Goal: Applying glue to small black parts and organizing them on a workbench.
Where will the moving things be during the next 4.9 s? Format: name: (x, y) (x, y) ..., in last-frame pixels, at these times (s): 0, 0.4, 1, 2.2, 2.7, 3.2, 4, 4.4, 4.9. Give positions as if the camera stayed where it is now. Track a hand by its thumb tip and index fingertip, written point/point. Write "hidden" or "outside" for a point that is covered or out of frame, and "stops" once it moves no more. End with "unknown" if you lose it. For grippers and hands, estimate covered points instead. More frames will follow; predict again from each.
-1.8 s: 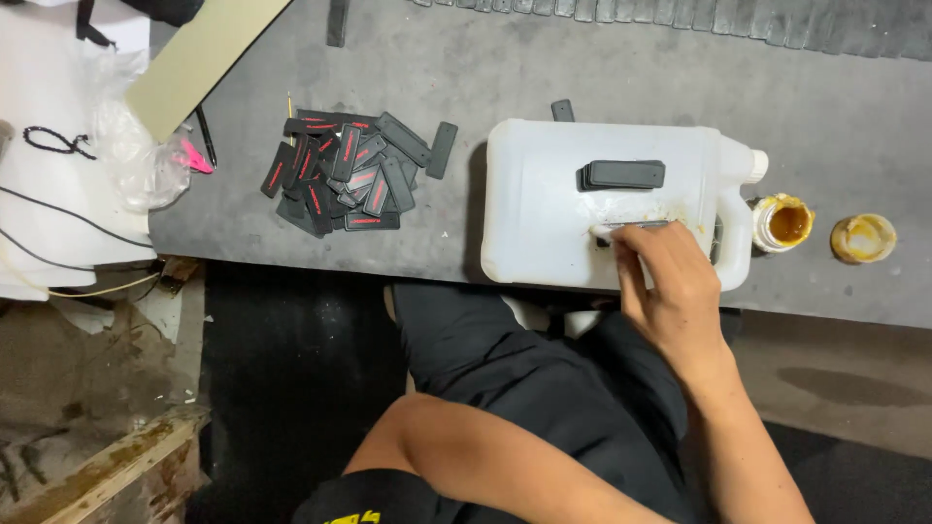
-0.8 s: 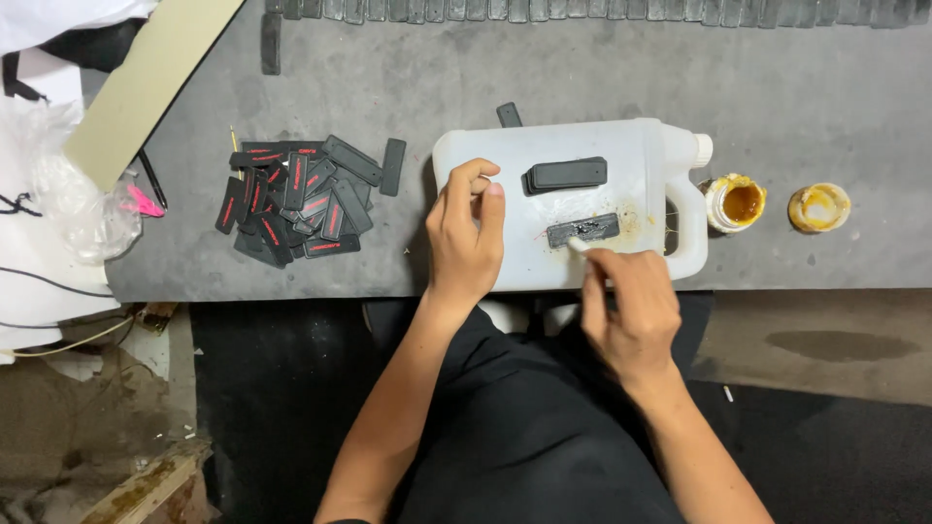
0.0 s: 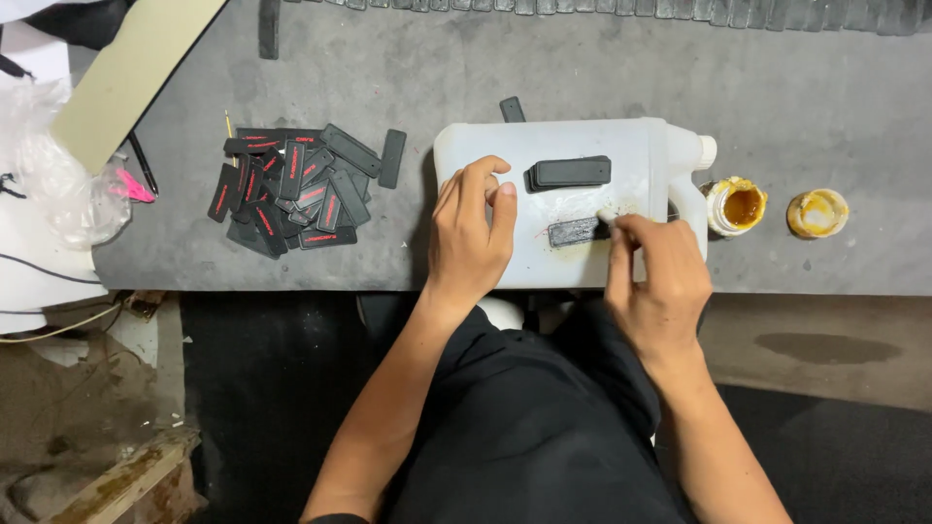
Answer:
white glue applicator stick: (613, 223) (570, 247) (746, 235) (763, 237) (630, 228) (622, 220) (617, 235) (573, 245) (633, 237)
right hand: (627, 226)/(617, 223) (578, 259)/(567, 256) (756, 243)/(772, 230) (770, 248)/(780, 233) (643, 235)/(635, 230) (639, 228)/(627, 221) (630, 245)/(624, 238) (582, 256)/(578, 250) (646, 241)/(640, 237)

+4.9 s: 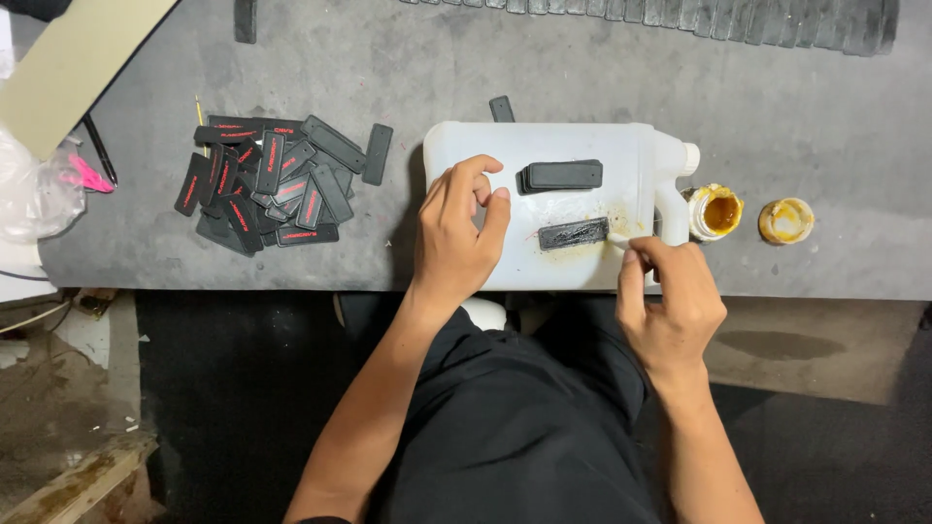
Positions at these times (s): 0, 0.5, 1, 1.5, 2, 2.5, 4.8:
white glue applicator stick: (623, 242) (621, 230) (609, 244) (575, 250) (542, 244) (583, 277) (654, 214)
black rectangular tag: (574, 233) (574, 233) (574, 233) (574, 233) (574, 233) (574, 233) (265, 7)
left hand: (498, 188)/(497, 170) (499, 189)/(499, 171) (497, 189)/(497, 170) (497, 190)/(497, 171) (498, 191)/(495, 172) (506, 192)/(503, 175) (278, 21)/(255, 13)
right hand: (636, 246)/(630, 242) (639, 243)/(625, 237) (622, 254)/(614, 249) (587, 260)/(580, 256) (548, 248)/(542, 244) (596, 279)/(590, 277) (679, 220)/(677, 210)

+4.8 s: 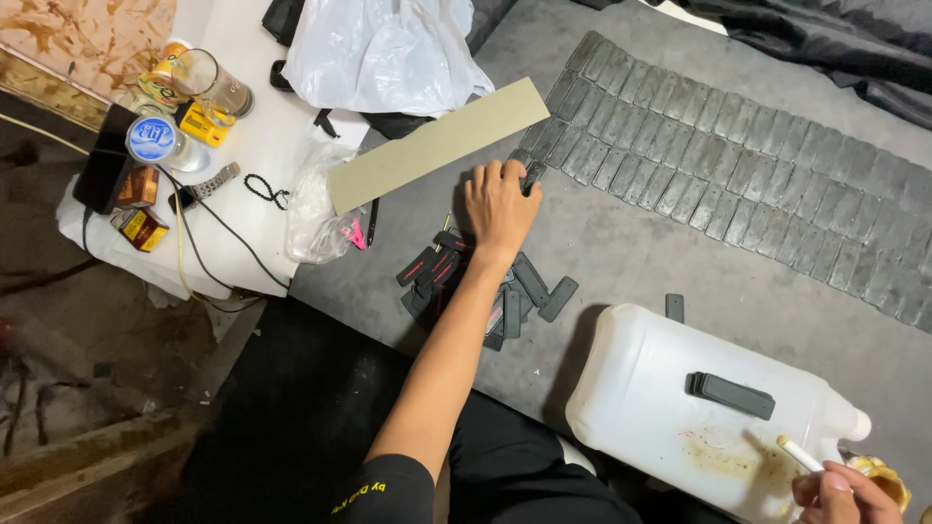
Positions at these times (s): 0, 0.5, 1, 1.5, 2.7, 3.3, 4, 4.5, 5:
white glue applicator stick: (802, 456) (806, 467) (818, 482) outside outside (739, 464) (742, 450) (736, 458) (773, 477)
black rectangular tag: (738, 396) (738, 396) (738, 396) (746, 398) (740, 451) stops
left hand: (532, 186)/(523, 179) (527, 179)/(523, 176) (592, 209)/(589, 198) (734, 407)/(745, 386) (719, 456)/(725, 438) (722, 456)/(730, 435) (681, 422)/(721, 412) (676, 418)/(718, 410) (674, 415)/(717, 410)
right hand: (832, 475)/(829, 464) (842, 488)/(836, 479) (846, 498)/(852, 494) outside outside (747, 473)/(746, 465) (763, 461)/(752, 455) (755, 473)/(746, 466) (792, 489)/(784, 483)

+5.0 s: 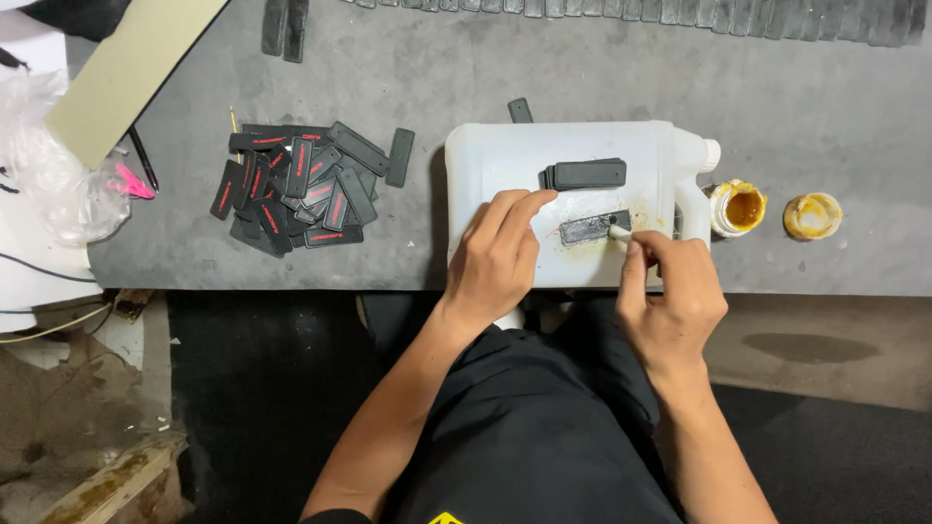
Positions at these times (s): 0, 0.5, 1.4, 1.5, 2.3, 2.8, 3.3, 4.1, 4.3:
white glue applicator stick: (623, 234) (600, 220) (644, 207) (645, 210) (635, 226) (623, 226) (606, 236) (637, 224) (591, 244)
left hand: (516, 219)/(551, 193) (543, 231)/(560, 196) (572, 241)/(583, 215) (570, 241)/(581, 216) (559, 235)/(574, 212) (549, 229)/(563, 206) (546, 228)/(562, 203) stops
right hand: (641, 238)/(633, 235) (615, 224)/(609, 222) (660, 204)/(654, 201) (659, 214)/(652, 211) (650, 233)/(641, 230) (638, 229)/(633, 228) (620, 239)/(614, 237) (645, 234)/(638, 230) (607, 252)/(598, 248)

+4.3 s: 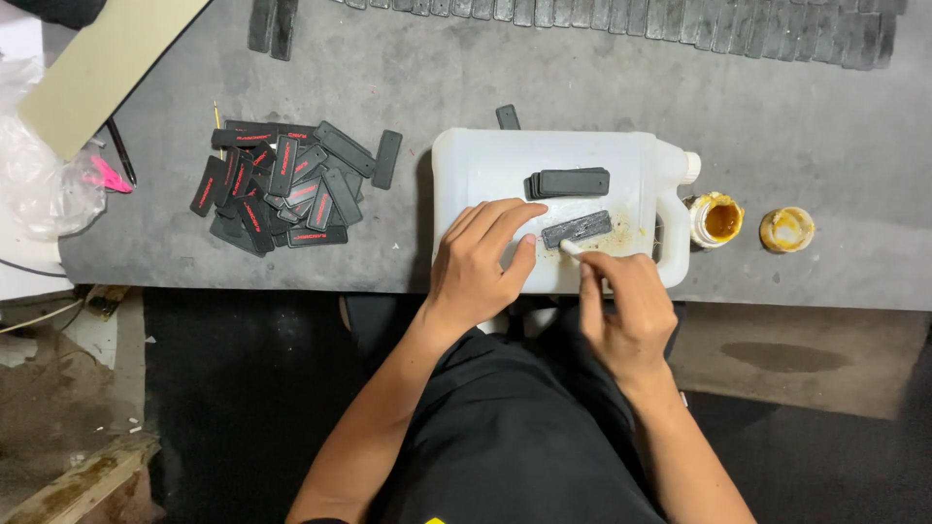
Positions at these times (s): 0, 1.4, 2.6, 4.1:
white glue applicator stick: (575, 250) (702, 214) (696, 179) (746, 228)
black rectangular tag: (577, 229) (345, 70) (303, 31) (307, 32)
black rectangular tag: (574, 182) (574, 182) (574, 182) (599, 237)
left hand: (529, 230)/(545, 205) (341, 94)/(327, 76) (314, 64)/(289, 45) (587, 257)/(584, 220)
right hand: (591, 258)/(582, 255) (723, 217)/(725, 210) (715, 185)/(720, 178) (747, 229)/(758, 224)

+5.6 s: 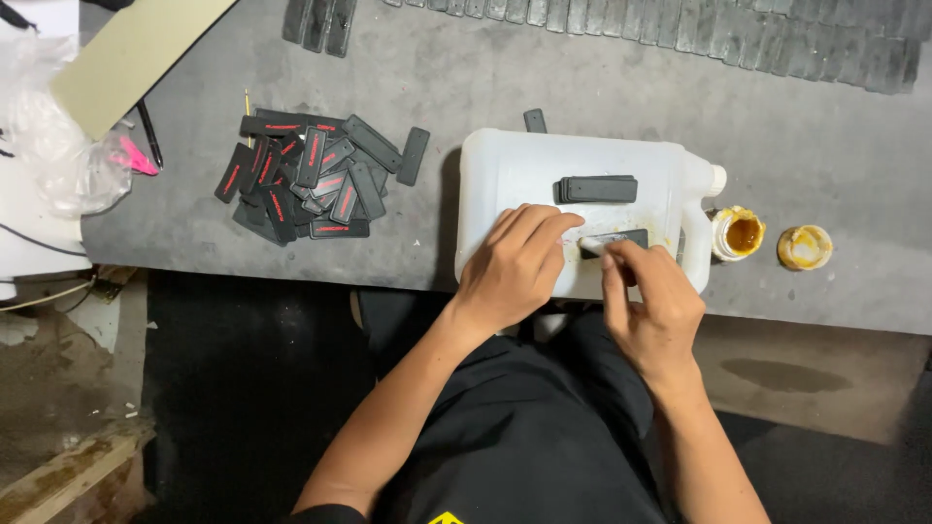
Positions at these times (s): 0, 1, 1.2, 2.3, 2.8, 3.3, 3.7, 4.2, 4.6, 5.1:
white glue applicator stick: (599, 249) (606, 253) (639, 255) (624, 240) (657, 234) (674, 267) (760, 237) (764, 248) (760, 232) (758, 265)
left hand: (550, 231)/(579, 222) (551, 229)/(580, 218) (562, 234)/(582, 223) (584, 248)/(582, 239) (583, 247)/(582, 240) (587, 251)/(583, 242) (585, 251)/(585, 240) stops
right hand: (611, 254)/(606, 250) (617, 262)/(614, 258) (652, 260)/(649, 257) (637, 245)/(633, 243) (675, 240)/(670, 237) (692, 269)/(690, 267) (771, 241)/(768, 238) (779, 255)/(774, 249) (774, 237)/(769, 233) (775, 269)/(769, 266)

